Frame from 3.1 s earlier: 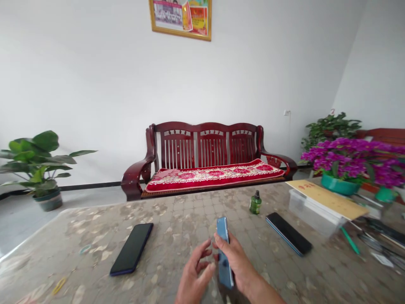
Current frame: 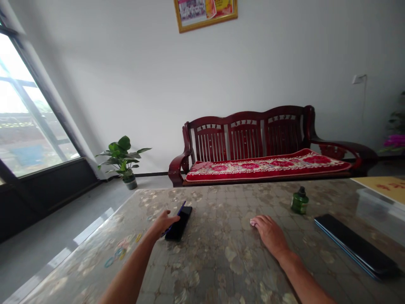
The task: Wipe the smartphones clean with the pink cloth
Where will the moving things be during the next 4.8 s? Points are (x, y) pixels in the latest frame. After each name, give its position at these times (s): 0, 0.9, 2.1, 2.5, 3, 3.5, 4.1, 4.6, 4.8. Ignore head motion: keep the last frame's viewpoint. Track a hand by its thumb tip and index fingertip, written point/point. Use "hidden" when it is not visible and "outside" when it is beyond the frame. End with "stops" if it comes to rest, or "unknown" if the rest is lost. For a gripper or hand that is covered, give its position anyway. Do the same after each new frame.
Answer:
purple smartphone: (175, 219) (237, 235) (244, 249) (241, 250) stops
small pink cloth: (253, 222) (267, 217) (255, 222) (244, 232) (242, 226) (240, 225) (239, 229) (236, 228) (234, 228)
left hand: (178, 216)/(172, 212) (236, 251)/(229, 223) (241, 280)/(246, 257) (246, 278)/(248, 263) (248, 275)/(248, 269) (250, 278)/(248, 268) (250, 280)/(245, 268) (248, 275)/(245, 267) (249, 275)/(244, 268)
right hand: (255, 224)/(251, 224) (267, 215)/(264, 215) (254, 219)/(253, 220) (248, 231)/(244, 235) (248, 227)/(244, 232) (245, 225)/(242, 230) (244, 230)/(242, 235) (242, 227)/(238, 232) (241, 229)/(237, 234)

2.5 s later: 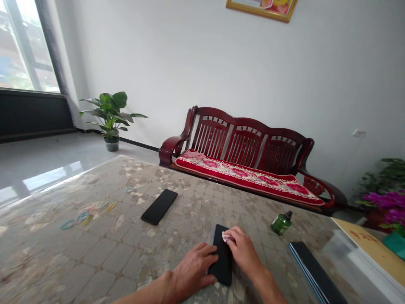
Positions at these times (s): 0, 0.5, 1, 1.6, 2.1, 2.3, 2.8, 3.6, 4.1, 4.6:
small pink cloth: (227, 236) (225, 230) (223, 228) (222, 232) (219, 229) (217, 229) (215, 234) (221, 230) (226, 234) (229, 232)
right hand: (230, 237)/(224, 238) (229, 232)/(224, 236) (228, 229)/(223, 234) (225, 234)/(221, 238) (223, 230)/(218, 234) (222, 232)/(216, 236) (220, 234)/(214, 238) (225, 231)/(219, 235) (231, 236)/(226, 239) (233, 234)/(228, 238)

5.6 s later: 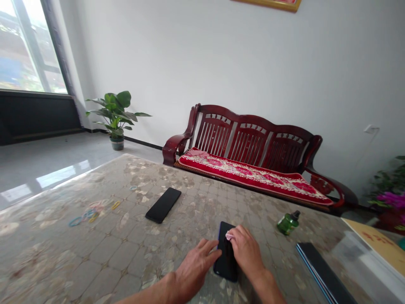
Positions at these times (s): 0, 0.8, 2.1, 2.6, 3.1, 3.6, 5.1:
purple smartphone: (227, 252) (226, 251) (228, 250) (228, 250) (228, 250) (228, 249) (220, 237)
small pink cloth: (229, 235) (230, 233) (224, 229) (221, 224) (227, 228) (238, 232) (234, 239)
left hand: (204, 264)/(222, 257) (205, 266)/(223, 255) (219, 273)/(219, 275) (221, 273)/(219, 274) (220, 273)/(218, 273) (215, 273)/(219, 272) (205, 250)/(208, 230)
right hand: (233, 234)/(228, 238) (234, 233)/(229, 237) (229, 231)/(223, 235) (226, 225)/(220, 229) (232, 230)/(226, 234) (237, 230)/(236, 231) (237, 242)/(231, 244)

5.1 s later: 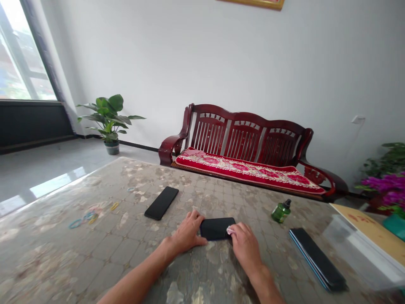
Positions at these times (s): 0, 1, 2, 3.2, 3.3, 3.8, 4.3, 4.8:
small pink cloth: (230, 230) (232, 223) (214, 220) (206, 232) (214, 227) (224, 227) (219, 236) (219, 235)
right hand: (233, 232)/(227, 234) (235, 224)/(231, 228) (218, 220)/(212, 224) (211, 230)/(206, 235) (220, 227)/(214, 231) (228, 227)/(224, 231) (225, 236)/(220, 240) (224, 235)/(218, 239)

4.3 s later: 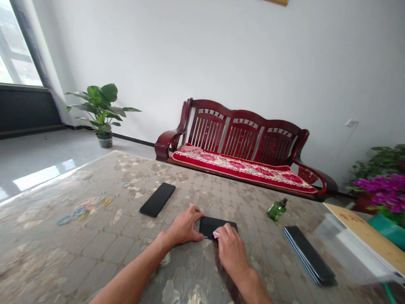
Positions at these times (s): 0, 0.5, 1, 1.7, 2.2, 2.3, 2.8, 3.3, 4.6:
purple smartphone: (218, 228) (218, 228) (218, 229) (218, 230) (218, 229) (217, 228) (217, 226) (214, 219) (212, 218)
small pink cloth: (216, 233) (216, 232) (232, 228) (238, 223) (237, 233) (229, 234) (234, 229) (225, 219) (218, 226)
left hand: (201, 238)/(205, 218) (202, 238)/(205, 217) (202, 238)/(205, 218) (201, 237)/(205, 219) (202, 237)/(205, 219) (201, 237)/(205, 219) (202, 236)/(203, 219) (204, 234)/(200, 223) (207, 236)/(208, 229)
right hand: (222, 234)/(217, 238) (221, 233)/(215, 236) (236, 229)/(231, 231) (240, 223)/(238, 227) (240, 236)/(235, 236) (233, 237)/(227, 237) (238, 230)/(232, 231) (229, 221)/(224, 223) (221, 226)/(217, 228)

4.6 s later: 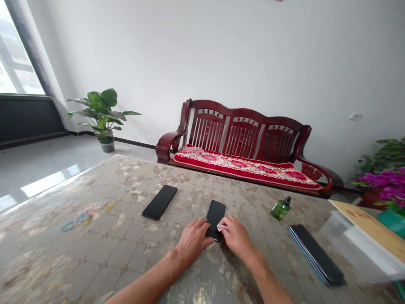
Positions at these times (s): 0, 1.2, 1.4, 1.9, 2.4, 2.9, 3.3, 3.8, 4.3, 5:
purple smartphone: (215, 220) (218, 220) (218, 221) (213, 218) (214, 218) (214, 218) (213, 218) (218, 216) (224, 217) (233, 211)
small pink cloth: (221, 227) (230, 203) (233, 204) (222, 208) (226, 209) (228, 210) (223, 209) (234, 206) (243, 210) (243, 210)
left hand: (211, 238)/(211, 231) (208, 234)/(211, 230) (202, 228)/(205, 229) (202, 216)/(203, 218) (202, 215)/(204, 216) (203, 216)/(204, 217) (202, 215)/(204, 217) (207, 211)/(206, 215) (214, 214)/(214, 217) (232, 212)/(229, 214)
right hand: (224, 227)/(220, 229) (231, 200)/(230, 205) (233, 201)/(233, 206) (224, 209)/(220, 212) (229, 210)/(224, 212) (231, 211)/(226, 212) (225, 211)/(220, 213) (236, 209)/(231, 210) (243, 211)/(240, 209) (243, 209)/(239, 209)

